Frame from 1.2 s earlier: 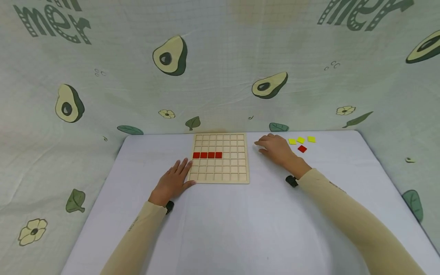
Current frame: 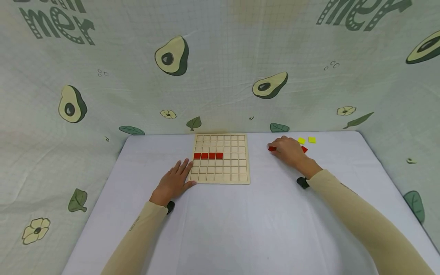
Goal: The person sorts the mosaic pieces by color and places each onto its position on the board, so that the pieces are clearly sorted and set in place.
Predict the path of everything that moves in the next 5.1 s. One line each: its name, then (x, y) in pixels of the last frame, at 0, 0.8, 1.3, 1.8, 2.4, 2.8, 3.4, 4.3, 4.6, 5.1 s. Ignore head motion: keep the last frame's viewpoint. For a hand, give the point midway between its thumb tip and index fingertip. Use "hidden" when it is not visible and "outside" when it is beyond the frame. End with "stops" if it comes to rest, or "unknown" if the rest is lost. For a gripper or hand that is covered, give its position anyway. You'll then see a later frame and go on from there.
red square tile: (272, 148) (271, 150) (264, 149) (252, 150) (240, 154) (232, 156) (226, 158) stops
right hand: (273, 150) (271, 151) (265, 151) (253, 152) (240, 155) (233, 158) (226, 160) stops

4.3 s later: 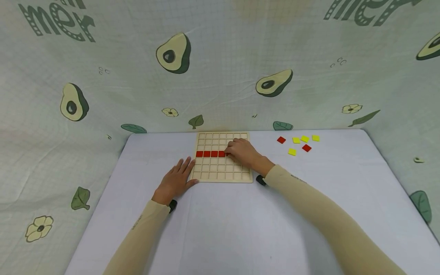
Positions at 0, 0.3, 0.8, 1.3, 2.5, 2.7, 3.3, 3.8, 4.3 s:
right hand: (227, 155) (228, 155) (230, 156) (246, 155) (308, 152) (312, 152) (314, 152) (312, 152) (310, 151)

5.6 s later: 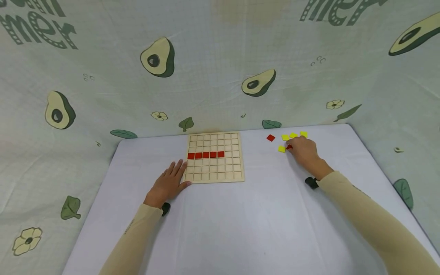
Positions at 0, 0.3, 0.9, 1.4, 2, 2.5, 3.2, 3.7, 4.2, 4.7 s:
red square tile: (289, 147) (289, 147) (282, 143) (261, 147) (244, 152) (235, 154) (228, 154) stops
right hand: (291, 149) (293, 148) (285, 144) (262, 148) (244, 153) (236, 155) (227, 155) (227, 155) (227, 155) (236, 154)

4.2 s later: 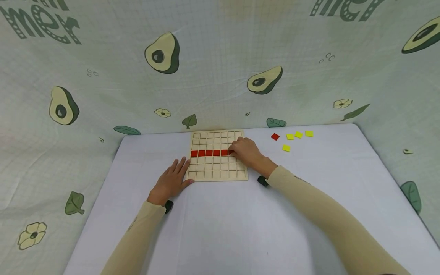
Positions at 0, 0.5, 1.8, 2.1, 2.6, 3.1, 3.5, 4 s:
red square tile: (275, 137) (275, 137) (275, 136) (275, 137) (274, 137) (272, 138) (270, 139) (260, 143)
right hand: (231, 154) (240, 153) (279, 139) (279, 138) (277, 138) (274, 139) (273, 140) (262, 144)

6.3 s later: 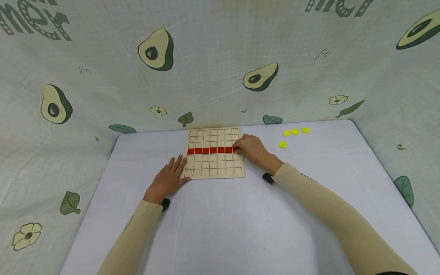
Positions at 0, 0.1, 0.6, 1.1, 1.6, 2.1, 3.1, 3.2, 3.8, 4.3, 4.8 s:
yellow square tile: (283, 144) (283, 144) (283, 144) (283, 144) (283, 144) (282, 146) (271, 147) (269, 147) (258, 146) (244, 146) (228, 149)
right hand: (236, 150) (236, 151) (247, 151) (274, 148) (287, 147) (285, 148) (274, 148) (272, 148) (260, 149) (246, 149) (230, 152)

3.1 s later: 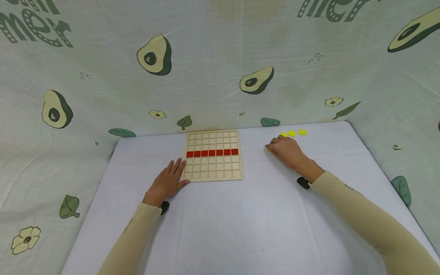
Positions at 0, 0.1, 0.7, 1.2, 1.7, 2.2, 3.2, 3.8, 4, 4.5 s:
yellow square tile: (268, 148) (266, 148) (255, 148) (241, 148) (226, 151) (212, 154) (189, 161) (187, 163) hidden hidden
right hand: (271, 149) (269, 149) (257, 150) (244, 151) (228, 153) (213, 156) (189, 161) stops

